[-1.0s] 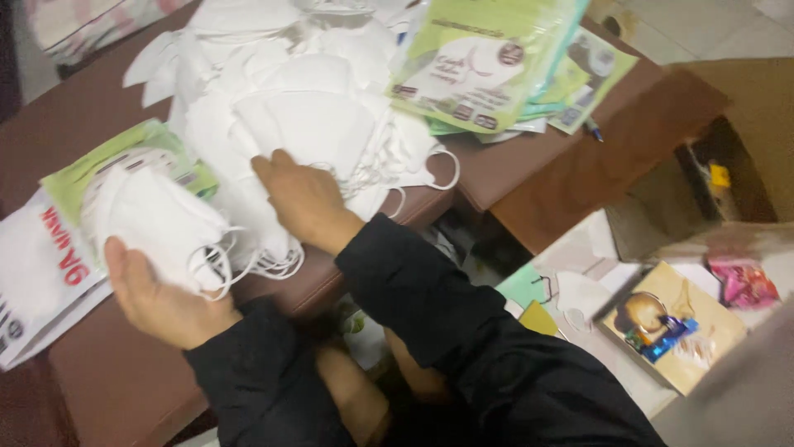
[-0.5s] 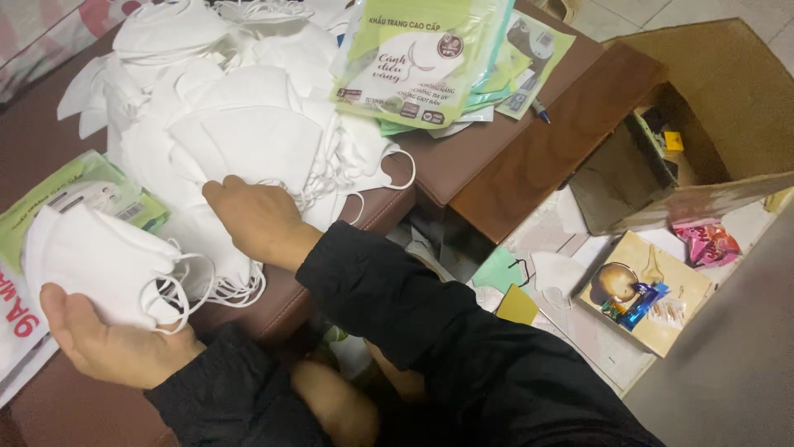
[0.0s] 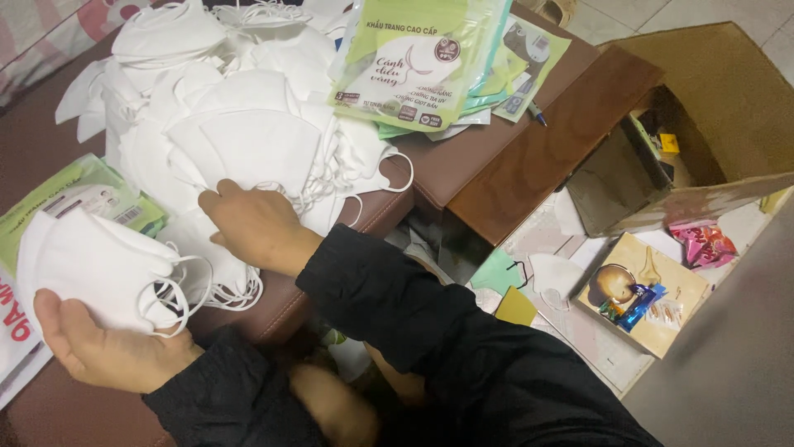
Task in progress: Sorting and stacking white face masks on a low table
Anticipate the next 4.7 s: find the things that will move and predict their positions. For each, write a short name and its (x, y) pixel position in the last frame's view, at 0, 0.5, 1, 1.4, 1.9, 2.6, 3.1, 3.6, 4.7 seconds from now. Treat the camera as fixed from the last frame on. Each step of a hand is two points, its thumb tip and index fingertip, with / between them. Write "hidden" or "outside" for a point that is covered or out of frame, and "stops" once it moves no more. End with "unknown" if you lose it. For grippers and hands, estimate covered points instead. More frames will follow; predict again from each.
stack of white face masks: (97, 267) (91, 272) (102, 283) (126, 262) (105, 265) (102, 267) (99, 269) (100, 267) (135, 259)
white folded face mask: hidden (197, 230) (152, 239) (139, 252) (118, 259) (115, 261) (112, 262) (113, 260) hidden
white folded face mask: hidden hidden hidden hidden hidden (212, 248) (208, 250) (210, 253) (141, 248)
left hand: (73, 310)/(43, 296) (68, 309)/(34, 302) (35, 309)/(67, 275) (103, 272)/(83, 252) (80, 296)/(52, 288) (83, 297)/(54, 290) (78, 300)/(53, 291) (77, 300)/(51, 290) (116, 256)/(111, 250)
right hand: (214, 240)/(218, 211) (212, 223)/(215, 216) (185, 178)/(186, 175) (171, 209)/(176, 208) (254, 238)/(219, 229) (237, 245)/(221, 237) (249, 252)/(221, 239) (246, 251)/(222, 249) (158, 210)/(158, 204)

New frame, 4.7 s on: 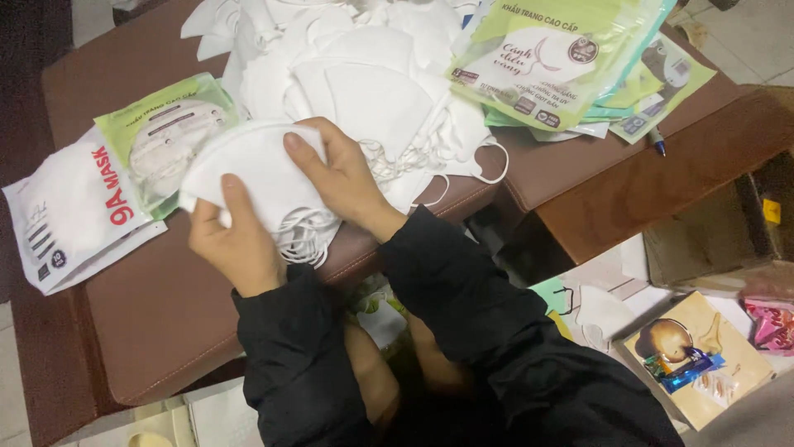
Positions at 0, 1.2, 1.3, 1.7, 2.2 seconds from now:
stack of white face masks: (251, 176) (165, 193) (166, 193) (207, 184) (277, 186)
white folded face mask: (258, 168) (172, 189) (172, 189) (210, 178) hidden
small bunch of white face masks: hidden (281, 184) (282, 161) (316, 127) (282, 172)
left hand: (234, 169)/(229, 163) (141, 220)/(115, 211) (139, 222)/(116, 215) (197, 199)/(182, 183) (234, 186)/(244, 180)
right hand: (287, 136)/(284, 131) (296, 176)/(293, 152) (305, 153)/(308, 131) (341, 109)/(344, 96) (318, 132)/(306, 125)

